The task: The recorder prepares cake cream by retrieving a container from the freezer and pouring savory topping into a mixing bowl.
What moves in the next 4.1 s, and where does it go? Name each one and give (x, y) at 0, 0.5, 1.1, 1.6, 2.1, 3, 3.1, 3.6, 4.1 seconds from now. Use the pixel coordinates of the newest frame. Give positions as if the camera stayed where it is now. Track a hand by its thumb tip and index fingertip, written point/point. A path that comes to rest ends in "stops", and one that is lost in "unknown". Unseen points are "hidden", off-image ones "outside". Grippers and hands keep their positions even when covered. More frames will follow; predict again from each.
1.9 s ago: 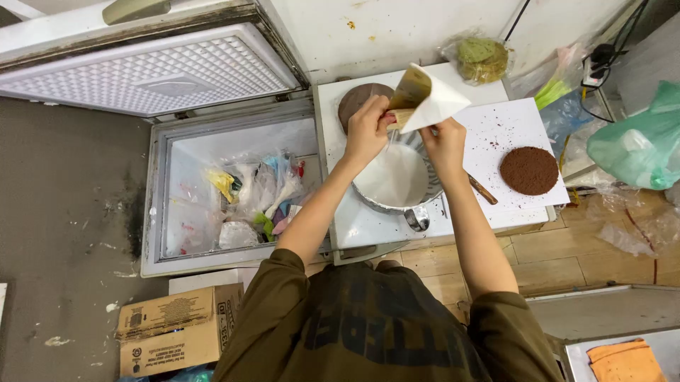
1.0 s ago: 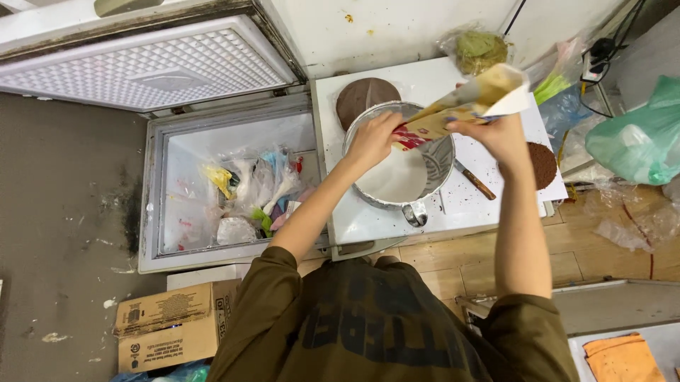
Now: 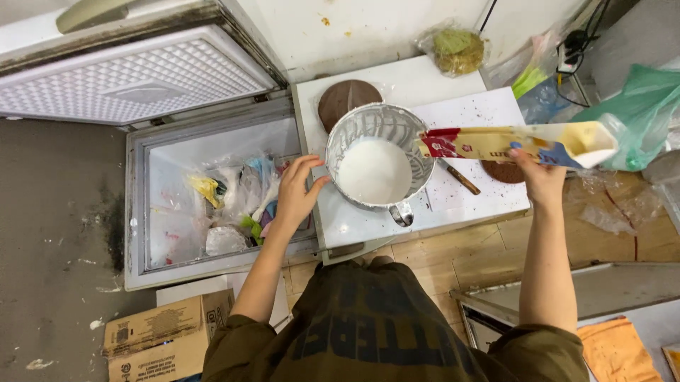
yellow cream carton: (515, 145) (523, 153) (539, 129) (472, 97) stops
white topping carton with red print: hidden (293, 211) (293, 211) (293, 211) (293, 211) (307, 205) (304, 203) (293, 211) (278, 141)
left hand: (329, 178)/(320, 163) (356, 218)/(350, 213) (358, 239)/(351, 234) (344, 257)/(338, 248) (320, 249)/(314, 240) (226, 296)/(221, 291) (227, 294)/(221, 288) (226, 276)/(218, 269) (234, 269)/(230, 257)
right hand: (514, 152)/(530, 136) (526, 160)/(543, 144) (545, 130)/(545, 129) (494, 92)/(496, 98) unknown

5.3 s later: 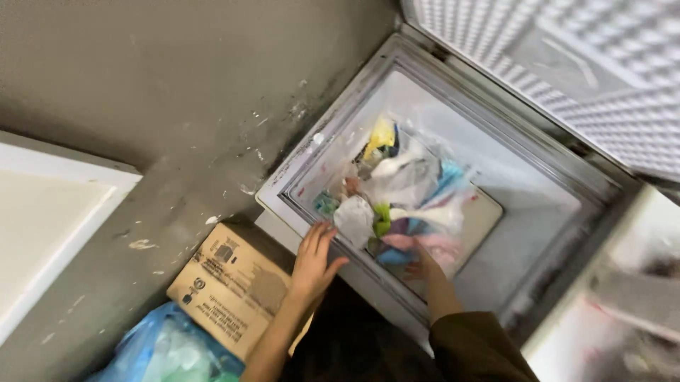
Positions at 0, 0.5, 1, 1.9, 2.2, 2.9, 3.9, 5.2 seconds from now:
bunch of colorful piping bags: (402, 193) (380, 171) (372, 176) (340, 182) stops
beige rectangular tray: (467, 221) (467, 221) (467, 221) (418, 206) (395, 180) (364, 188) stops
pink spatula: hidden hidden hidden (389, 240) (389, 240) (412, 193) (419, 173) (436, 173)
left hand: (347, 259)/(333, 228) (343, 258)/(331, 226) (352, 267)/(340, 241) (350, 276)/(343, 252) (351, 276)/(343, 253) (355, 223)/(351, 201) (353, 221)/(349, 204) (341, 220)/(336, 208)
right hand: (430, 220)/(451, 227) (400, 172)/(402, 178) (364, 176)/(363, 174) (435, 199)/(432, 202) (395, 168)/(401, 176) (413, 209)/(408, 204) (437, 188)/(437, 189) (427, 194)/(424, 199)

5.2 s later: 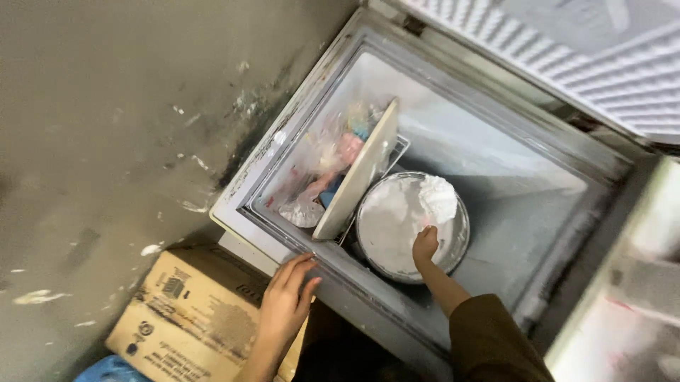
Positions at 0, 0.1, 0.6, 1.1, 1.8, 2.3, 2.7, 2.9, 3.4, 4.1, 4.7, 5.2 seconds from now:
pink spatula: (433, 209) (447, 221) outside hidden outside outside hidden outside (432, 266) (398, 182) (382, 208) (416, 320)
left hand: (317, 278)/(312, 263) (309, 281)/(306, 268) (314, 320)/(313, 311) (316, 329)/(314, 319) (320, 339)/(319, 328) (322, 332)/(319, 323) (320, 324)/(319, 314) (316, 327)/(315, 318) (288, 297)/(289, 290) (274, 266)/(275, 261) (268, 283)/(268, 274) (254, 316)/(257, 308)
right hand: (428, 226)/(425, 231) (435, 235)/(432, 240) outside outside outside outside outside outside (441, 256)/(447, 255) (417, 186)/(417, 186) (404, 214)/(401, 212) (428, 286)/(420, 280)

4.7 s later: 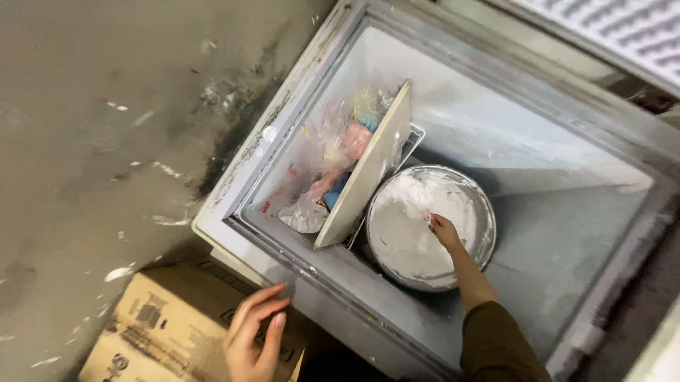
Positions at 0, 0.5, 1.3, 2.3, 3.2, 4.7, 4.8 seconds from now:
pink spatula: (423, 209) (478, 277) outside hidden (460, 231) outside outside
left hand: (282, 314)/(282, 302) (267, 368)/(271, 355) (307, 373)/(304, 359) (308, 366)/(308, 354) (245, 327)/(241, 303) outside outside
right hand: (430, 216)/(425, 214) (490, 308)/(476, 300) outside outside (464, 241)/(464, 234) outside outside

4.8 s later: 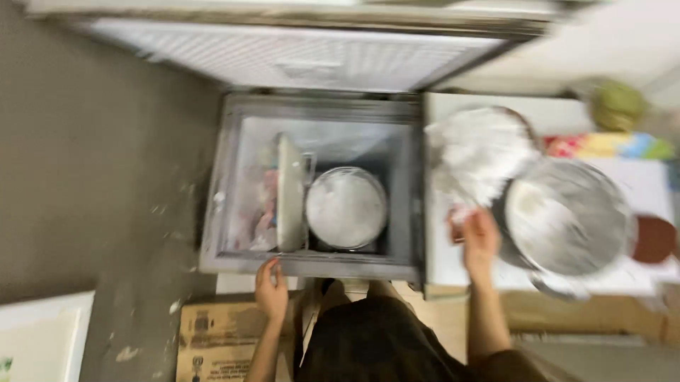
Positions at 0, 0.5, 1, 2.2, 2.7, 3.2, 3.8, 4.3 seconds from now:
pink spatula: (471, 191) (585, 230) (606, 239) (372, 175) (360, 160) (333, 186) (350, 182) (325, 185)
left hand: (280, 265)/(277, 258) (288, 265)/(284, 259) (290, 273)/(288, 264) (271, 248)/(263, 241) (264, 242)/(260, 236) (259, 249)/(253, 244) stops
right hand: (467, 219)/(465, 209) (586, 268)/(589, 268) (619, 276)/(622, 271) (372, 177)/(377, 174) (361, 168)/(363, 169) (331, 188)/(330, 192) (352, 189)/(352, 188) (328, 192)/(328, 199)

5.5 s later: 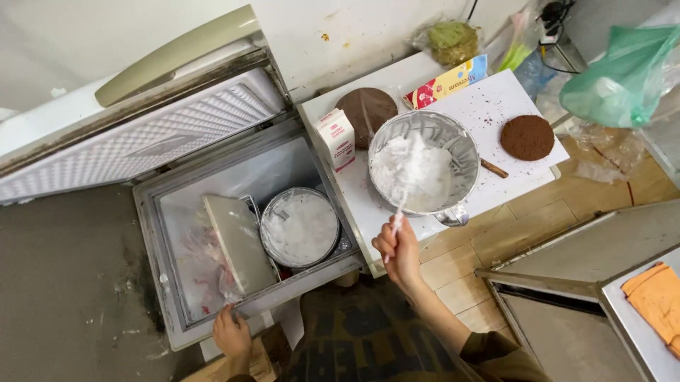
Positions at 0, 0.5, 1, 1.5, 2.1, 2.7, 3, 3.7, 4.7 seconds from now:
pink spatula: (405, 191) (435, 210) (460, 213) (501, 215) (486, 187) (484, 210) (449, 173) (515, 157) (287, 201)
left hand: (238, 313)/(229, 303) (242, 320)/(232, 310) (240, 324)/(232, 314) (301, 277)/(297, 266) (369, 268)/(370, 261) (364, 266)/(364, 258) (381, 272)/(387, 265) (399, 271)/(399, 266) (218, 294)/(214, 289)
right hand: (397, 220)/(393, 227) (428, 238)/(426, 240) (495, 246)/(481, 223) (554, 250)/(544, 232) (528, 185)/(533, 195) (528, 221)/(527, 215) (477, 185)/(458, 177) (550, 185)/(543, 178) (310, 198)/(308, 196)

